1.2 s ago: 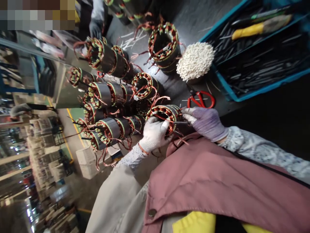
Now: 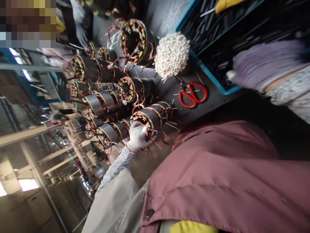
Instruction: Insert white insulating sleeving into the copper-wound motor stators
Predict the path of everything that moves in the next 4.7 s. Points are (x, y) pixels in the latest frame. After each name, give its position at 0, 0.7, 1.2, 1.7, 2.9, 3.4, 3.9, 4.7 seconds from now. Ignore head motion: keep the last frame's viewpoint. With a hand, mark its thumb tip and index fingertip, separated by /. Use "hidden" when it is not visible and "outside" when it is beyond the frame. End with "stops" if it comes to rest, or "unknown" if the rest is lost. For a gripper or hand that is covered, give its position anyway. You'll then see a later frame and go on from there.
black sleeving tube: hidden (183, 105) (170, 106) (175, 108) (172, 114) hidden hidden hidden
black sleeving tube: hidden hidden hidden hidden hidden hidden (241, 71) (176, 111)
left hand: (155, 134)/(151, 131) (155, 134)/(151, 128) (155, 133)/(153, 122) (154, 133)/(152, 124) (157, 136)/(157, 126) (161, 130)/(157, 122) (161, 131)/(157, 121) (160, 134)/(157, 123)
right hand: (230, 72)/(242, 71) (185, 104)/(185, 108) (171, 105)/(169, 103) (175, 105)/(173, 105) (167, 110)/(167, 112) (226, 78)/(238, 79) (242, 59)/(254, 58) (178, 103)/(176, 105)

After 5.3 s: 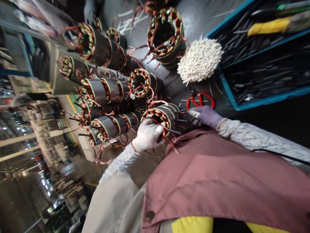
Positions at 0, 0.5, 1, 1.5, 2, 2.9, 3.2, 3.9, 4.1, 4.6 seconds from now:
copper-wound motor stator: (157, 120) (156, 122) (156, 127) (155, 126) (157, 128) (159, 124) (153, 125) (128, 115) (135, 109) (139, 104)
copper-wound motor stator: (166, 117) (164, 118) hidden hidden hidden hidden hidden (159, 122) stops
stack of copper-wound stators: (143, 83) (143, 83) (143, 83) (143, 83) (143, 83) (143, 83) (143, 83) (143, 87) (148, 83) (157, 75)
left hand: (165, 138)/(166, 125) (164, 137)/(165, 127) (154, 124)/(157, 115) (140, 115)/(140, 104) unknown
right hand: (186, 113)/(185, 114) (180, 115)/(180, 118) (171, 135)/(165, 127) (170, 132)/(160, 126) (169, 132)/(161, 126) (167, 130)/(161, 125) (169, 135)/(161, 128) (146, 96)/(143, 87) (146, 96)/(143, 87) (150, 94)/(153, 79)

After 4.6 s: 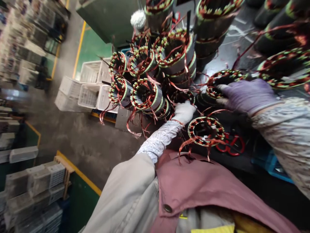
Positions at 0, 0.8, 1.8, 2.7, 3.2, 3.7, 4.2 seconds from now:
copper-wound motor stator: (180, 98) (187, 103) (187, 103) hidden hidden hidden hidden
copper-wound motor stator: (206, 131) (205, 131) (211, 132) (180, 96) (184, 95) stops
left hand: (194, 108)/(191, 107) (210, 127)/(206, 128) (216, 134)/(215, 142) (194, 108)/(190, 106) (192, 109)/(190, 108) (192, 125)/(196, 119) unknown
right hand: (205, 99)/(217, 89) (209, 141)/(207, 131) (214, 143)/(213, 132) (238, 134)/(230, 128) (208, 128)/(208, 124) (200, 120)/(196, 120) (203, 139)/(202, 129)

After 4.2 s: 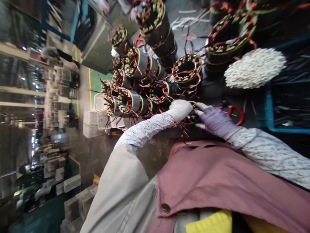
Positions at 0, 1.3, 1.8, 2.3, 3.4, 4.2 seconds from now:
copper-wound motor stator: (190, 113) (190, 112) (183, 114) hidden (155, 90) (155, 90)
copper-wound motor stator: hidden hidden hidden (177, 115) (190, 115) (191, 113)
right hand: (196, 122)/(193, 112) (186, 94)/(183, 99) (190, 122)/(187, 122) unknown

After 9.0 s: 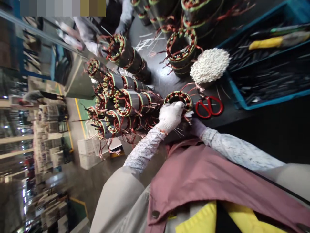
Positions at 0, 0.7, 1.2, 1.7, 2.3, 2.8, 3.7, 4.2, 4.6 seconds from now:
stack of copper-wound stators: (178, 107) (175, 114) stops
black sleeving tube: hidden hidden hidden (284, 85) (201, 104) (203, 104) (193, 109) hidden hidden
left hand: (181, 109)/(181, 107) (183, 128)/(178, 120) (186, 116)/(178, 115) (189, 119)/(180, 114) (188, 120)/(181, 114) (189, 120)/(182, 114) (186, 122)/(181, 116) stops
right hand: (177, 123)/(180, 122) (192, 119)/(192, 121) (271, 93)/(273, 92) (282, 82)/(284, 79) (197, 105)/(198, 103) (201, 104)/(200, 101) (195, 106)/(196, 108) (238, 92)/(236, 91) (256, 89)/(262, 88)

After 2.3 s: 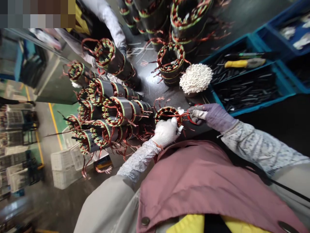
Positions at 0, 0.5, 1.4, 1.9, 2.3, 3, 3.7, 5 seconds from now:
stack of copper-wound stators: (168, 119) (169, 120) (169, 120) (167, 121) (167, 120) (167, 120) (162, 120) (164, 120)
black sleeving tube: (192, 113) (193, 113) (185, 117) hidden hidden hidden hidden hidden
black sleeving tube: hidden hidden hidden hidden (235, 101) (192, 117) (176, 119) (183, 122)
left hand: (180, 128)/(173, 122) (181, 128)/(174, 121) (179, 130)/(173, 123) (176, 129)/(171, 123) (176, 129)/(172, 123) (178, 130)/(172, 122) (171, 129)/(166, 124) (174, 130)/(168, 123)
right hand: (188, 114)/(189, 112) (192, 113)/(190, 110) (187, 114)/(187, 116) (221, 102)/(218, 101) (232, 100)/(236, 99) (188, 121)/(188, 118) (177, 117)/(174, 119) (182, 121)/(181, 124)

